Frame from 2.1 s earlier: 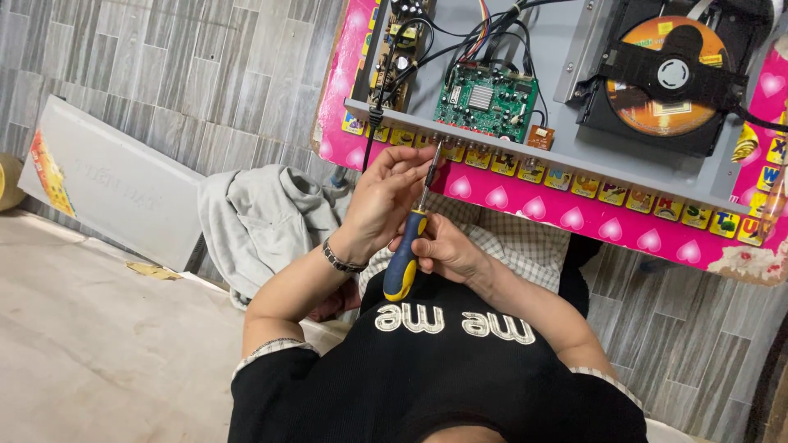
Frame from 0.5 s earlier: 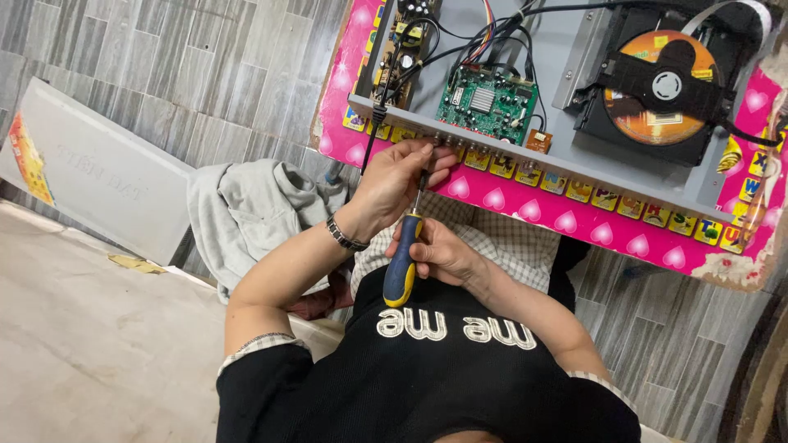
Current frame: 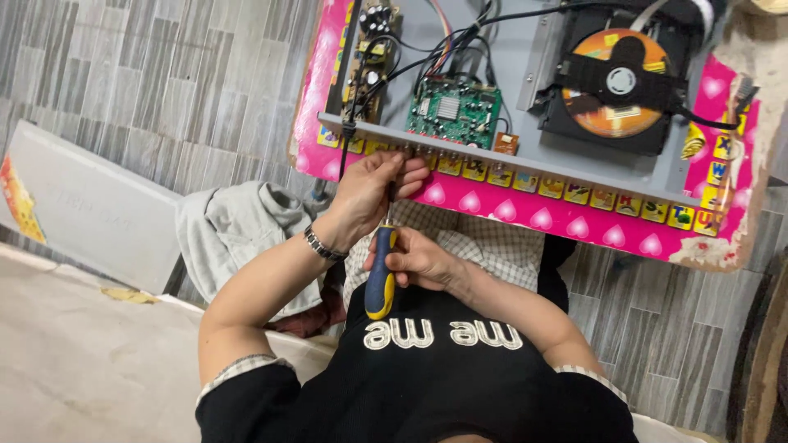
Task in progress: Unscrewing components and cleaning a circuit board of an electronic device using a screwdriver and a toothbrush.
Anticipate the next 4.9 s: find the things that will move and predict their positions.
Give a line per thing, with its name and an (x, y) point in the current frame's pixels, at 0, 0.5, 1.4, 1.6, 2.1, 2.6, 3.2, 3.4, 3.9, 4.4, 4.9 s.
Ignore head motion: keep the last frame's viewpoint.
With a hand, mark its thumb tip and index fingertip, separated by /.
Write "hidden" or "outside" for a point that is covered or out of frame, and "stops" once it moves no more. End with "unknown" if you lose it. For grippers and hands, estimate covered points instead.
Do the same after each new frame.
blue and yellow screwdriver: (387, 242) (388, 242) (393, 251) (396, 252) (411, 253) (416, 259) (415, 264) (411, 262) (416, 270) (415, 247) (366, 224)
left hand: (397, 156)/(405, 157) (392, 149)/(398, 152) (414, 217)/(420, 222) (421, 218)/(425, 222) (442, 241)/(438, 236) (455, 257)/(441, 251) (456, 261)/(447, 252) (453, 258)/(446, 257) (432, 296)/(461, 242) (432, 269)/(455, 226) (391, 236)/(402, 192)
right hand: (386, 260)/(375, 248) (385, 264)/(373, 256) (409, 285)/(413, 288) (437, 262)/(440, 244) (439, 256)/(443, 239) (442, 256)/(440, 249) (452, 252)/(449, 250) (459, 255)/(454, 245) (585, 242)/(577, 240) outside outside

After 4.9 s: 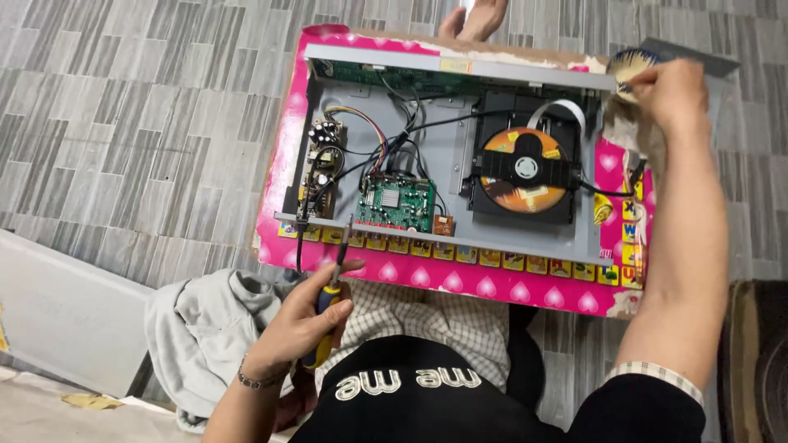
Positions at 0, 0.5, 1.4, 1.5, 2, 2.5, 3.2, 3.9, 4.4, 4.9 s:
blue and yellow screwdriver: (329, 298) (357, 288) (620, 370) (604, 351) (493, 233) (511, 231) (493, 223) (489, 225) (492, 226) (501, 219)
green circuit board with red jacks: (396, 203) (396, 203) (396, 203) (396, 203) (396, 203) (407, 187) stops
left hand: (351, 307)/(361, 266) (356, 255)/(372, 264) (347, 251)/(353, 238) (334, 241)/(338, 226) (357, 195)/(358, 169) (380, 182)/(370, 155) (375, 169)/(375, 151) stops
right hand: (645, 90)/(634, 84) (635, 141)/(637, 135) (643, 406)/(669, 400) (587, 353)/(597, 335) (452, 222)/(450, 175) (443, 200)/(444, 174) (443, 181)/(435, 152) (451, 176)/(440, 149) (449, 174)/(445, 155) (458, 182)/(449, 154)

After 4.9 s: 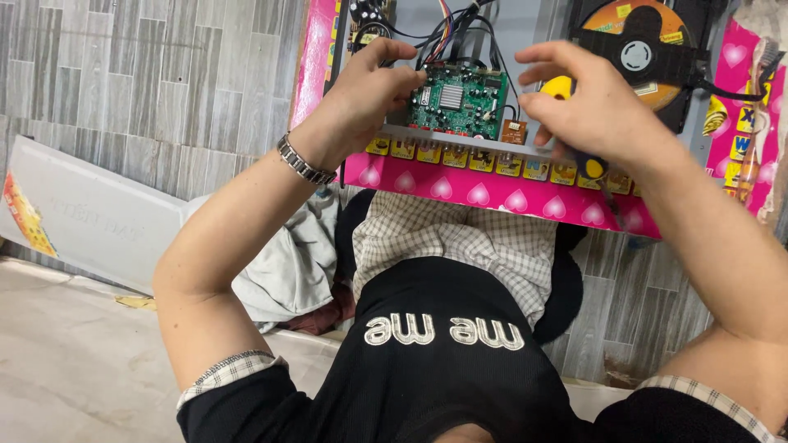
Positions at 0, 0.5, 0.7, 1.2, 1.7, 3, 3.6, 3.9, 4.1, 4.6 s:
blue and yellow screwdriver: (586, 155) (591, 160) (586, 153) (558, 160) (554, 166) (560, 161) (542, 157) (543, 160) (540, 160) (559, 158)
left hand: (416, 79)/(418, 57) (412, 78)/(413, 57) (418, 81)/(412, 58) (409, 81)/(414, 58) (426, 86)/(411, 57) (422, 64)/(402, 51) (423, 65)/(408, 44) (425, 60)/(413, 41) (427, 57)/(416, 38) (421, 46)/(419, 29)
right hand: (531, 104)/(520, 62) (516, 141)/(504, 82) (515, 139)/(493, 64) (501, 119)/(490, 44) (494, 119)/(499, 45) (504, 114)/(497, 46) (504, 93)/(503, 35) (503, 95)/(504, 36) (504, 93)/(505, 36) (531, 77)/(521, 13)

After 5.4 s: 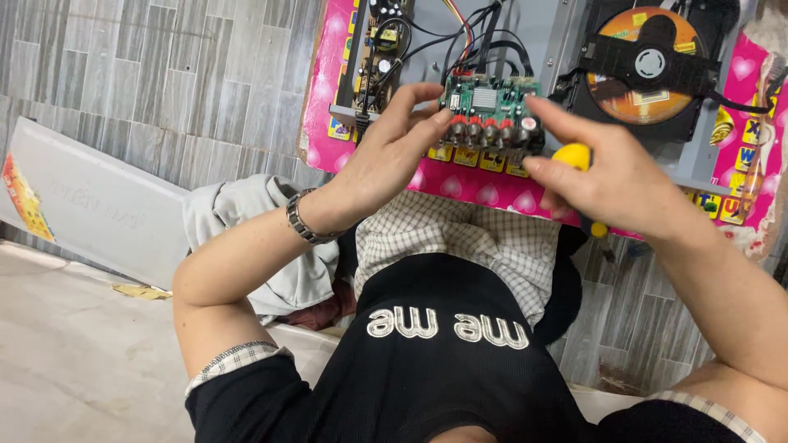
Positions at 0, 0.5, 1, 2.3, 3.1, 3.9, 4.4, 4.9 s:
blue and yellow screwdriver: (591, 209) (574, 209) (574, 204) (565, 208) (573, 215) (573, 294) (476, 166) (569, 268)
green circuit board with red jacks: (491, 111) (486, 119) (487, 119) (466, 124) (459, 119) stops
left hand: (440, 117)/(444, 94) (433, 140)/(436, 106) (507, 366)/(520, 373) (454, 227)/(467, 219) (462, 227)/(470, 216) (525, 281)/(568, 286) (484, 181)/(499, 161) (554, 295)/(602, 240)
right hand: (536, 173)/(526, 104) (526, 198)/(516, 137) (530, 195)/(521, 129) (513, 203)/(511, 138) (516, 208)/(513, 138) (528, 369)/(551, 392) (663, 248)/(680, 238) (743, 151)/(783, 139)

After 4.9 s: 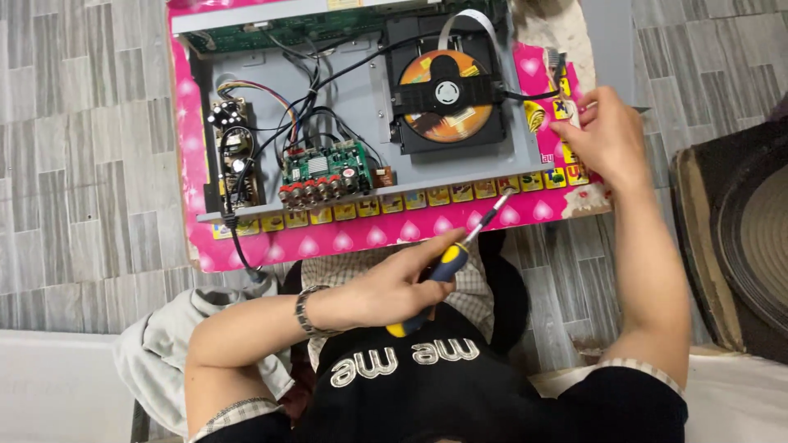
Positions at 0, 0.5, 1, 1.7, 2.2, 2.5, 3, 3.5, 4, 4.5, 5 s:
blue and yellow screwdriver: (448, 265) (520, 203) (598, 210) (557, 129) (539, 124) (544, 119) stops
pink and white toothbrush: (570, 113) (669, 156) (642, 201) (585, 105) (584, 106) (600, 102) (623, 117) (634, 140) (637, 139) (640, 141) (643, 141)
left hand: (443, 291)/(468, 233) (505, 252)/(514, 178) (567, 302)/(590, 220) (413, 265)/(427, 262) (408, 250)/(421, 253) (409, 248)/(422, 250) (403, 274)/(419, 257) (370, 281)/(390, 259) (388, 294)/(403, 280) (405, 344)/(388, 344) (413, 370)/(402, 367)
right hand: (565, 124)/(586, 107) (613, 173)/(615, 174) (577, 230)/(572, 211) (557, 144)/(565, 113) (560, 131)/(560, 124) (570, 137)/(570, 127) (585, 150)/(587, 135) (594, 162)/(594, 143) (598, 161)/(600, 142) stops

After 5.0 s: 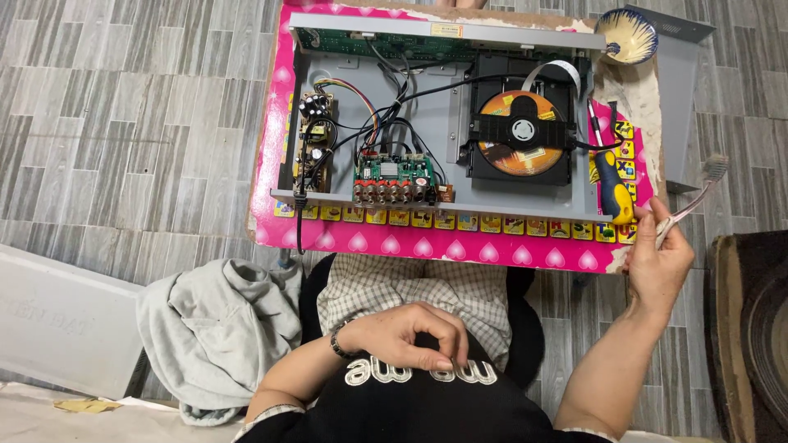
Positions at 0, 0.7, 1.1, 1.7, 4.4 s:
pink and white toothbrush: (691, 207) (685, 210) (687, 210) (732, 234) (586, 175)
left hand: (447, 370)/(435, 365) (201, 222)/(202, 218) (114, 221)/(87, 212) (26, 253)/(35, 242) outside
right hand: (645, 219)/(653, 203) (641, 224)/(649, 206) (642, 223)/(651, 206) (683, 250)/(715, 224) (566, 214)/(574, 176)

